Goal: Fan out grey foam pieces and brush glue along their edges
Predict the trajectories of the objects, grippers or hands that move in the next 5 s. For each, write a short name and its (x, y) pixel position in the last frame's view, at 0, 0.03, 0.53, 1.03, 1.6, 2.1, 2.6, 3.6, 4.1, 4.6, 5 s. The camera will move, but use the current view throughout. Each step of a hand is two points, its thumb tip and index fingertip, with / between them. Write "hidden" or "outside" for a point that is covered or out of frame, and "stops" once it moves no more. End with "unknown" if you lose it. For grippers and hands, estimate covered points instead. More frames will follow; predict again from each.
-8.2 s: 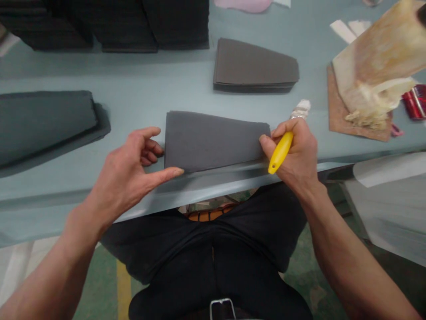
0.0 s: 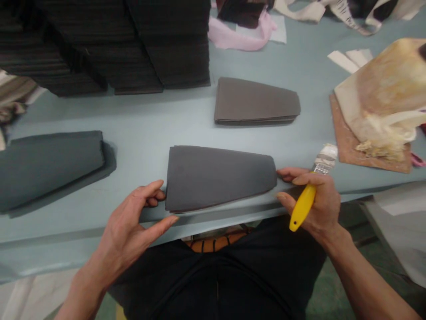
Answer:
yellow-handled glue brush: (311, 188) (313, 190) (330, 202) (350, 189) (350, 191) (351, 193) (328, 196) (284, 170) (283, 172) (264, 180) (258, 181)
left hand: (172, 214)/(162, 183) (171, 214)/(161, 184) (170, 211)/(168, 192) (176, 190)/(181, 171) (197, 153)/(193, 142) (160, 178)/(159, 165) (169, 189)/(170, 177) (213, 169)/(212, 149) (214, 170)/(215, 153) (217, 164)/(215, 147) (219, 167)/(215, 151)
right hand: (272, 192)/(290, 184) (274, 192)/(291, 185) (287, 195)/(305, 194) (311, 178)/(317, 175) unknown

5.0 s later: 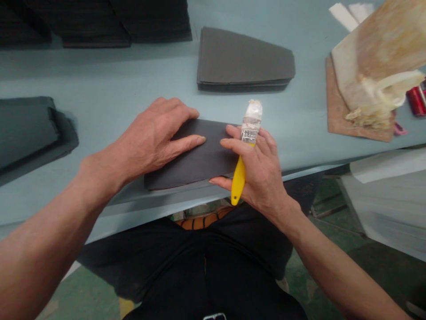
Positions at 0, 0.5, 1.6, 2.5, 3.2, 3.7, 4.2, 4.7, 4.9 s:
yellow-handled glue brush: (244, 153) (251, 158) outside outside outside outside outside outside outside
left hand: (202, 139)/(198, 123) (204, 139)/(197, 122) (210, 54)/(216, 61) (199, 58)/(210, 64) (196, 62)/(209, 62) stops
right hand: (209, 177)/(219, 144) (217, 171)/(224, 144) unknown

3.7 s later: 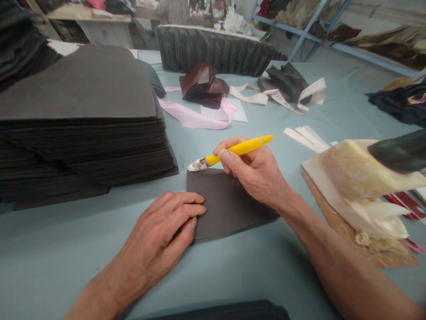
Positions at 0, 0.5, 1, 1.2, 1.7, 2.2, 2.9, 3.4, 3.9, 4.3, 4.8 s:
yellow-handled glue brush: (230, 153) (236, 150) (230, 156) (232, 156) (239, 154) (257, 157) (290, 165) (320, 174) (348, 178) (364, 247) (258, 258)
left hand: (191, 217)/(205, 215) (191, 216)/(206, 215) (192, 217)/(205, 215) (192, 217)/(205, 215) (192, 218)/(205, 214) (193, 218)/(205, 214) (195, 219)/(203, 212) (191, 218)/(202, 210) (194, 219)/(202, 211) (193, 212)/(203, 197) (193, 215)/(207, 206)
right hand: (214, 151)/(214, 160) (220, 148)/(218, 158) (212, 156)/(212, 164) (215, 156)/(215, 162) (217, 157)/(225, 165) (235, 161)/(237, 166) (272, 166)/(267, 172) (304, 176)/(294, 181) (330, 181)/(319, 183) (328, 248)/(303, 240) (229, 271)/(228, 267)

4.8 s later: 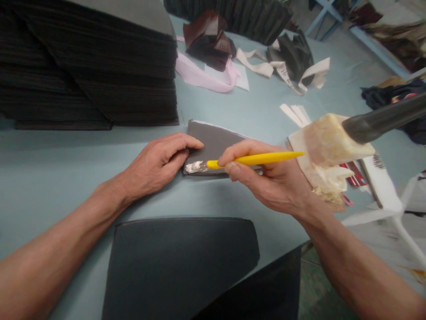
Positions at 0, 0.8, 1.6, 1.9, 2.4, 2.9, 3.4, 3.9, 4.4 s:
yellow-handled glue brush: (242, 161) (274, 161) (313, 153) (319, 153) (359, 153) (305, 165) (256, 165) (286, 164) (324, 161)
right hand: (220, 168)/(218, 171) (256, 167)/(250, 172) (304, 150)/(292, 160) (312, 149)/(299, 157) (348, 148)/(331, 156) (295, 160)/(280, 165) (241, 165)/(235, 163) (271, 163)/(266, 163) (311, 159)/(305, 161)

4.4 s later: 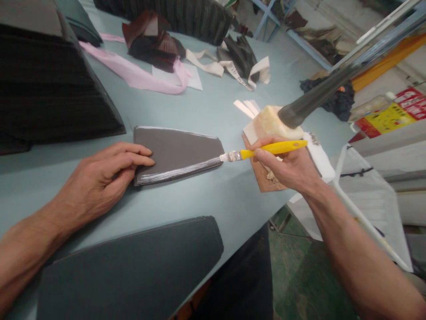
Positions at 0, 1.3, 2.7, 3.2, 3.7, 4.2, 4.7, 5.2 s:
yellow-handled glue brush: (263, 151) (270, 145) (187, 112) (217, 119) (184, 106) (189, 114) (211, 120) (227, 126)
right hand: (253, 152)/(251, 153) (256, 143)/(255, 148) (176, 114)/(179, 118) (207, 120)/(209, 125) (168, 105)/(171, 109) (175, 116)/(179, 119) (201, 122)/(201, 124) (217, 127)/(217, 129)

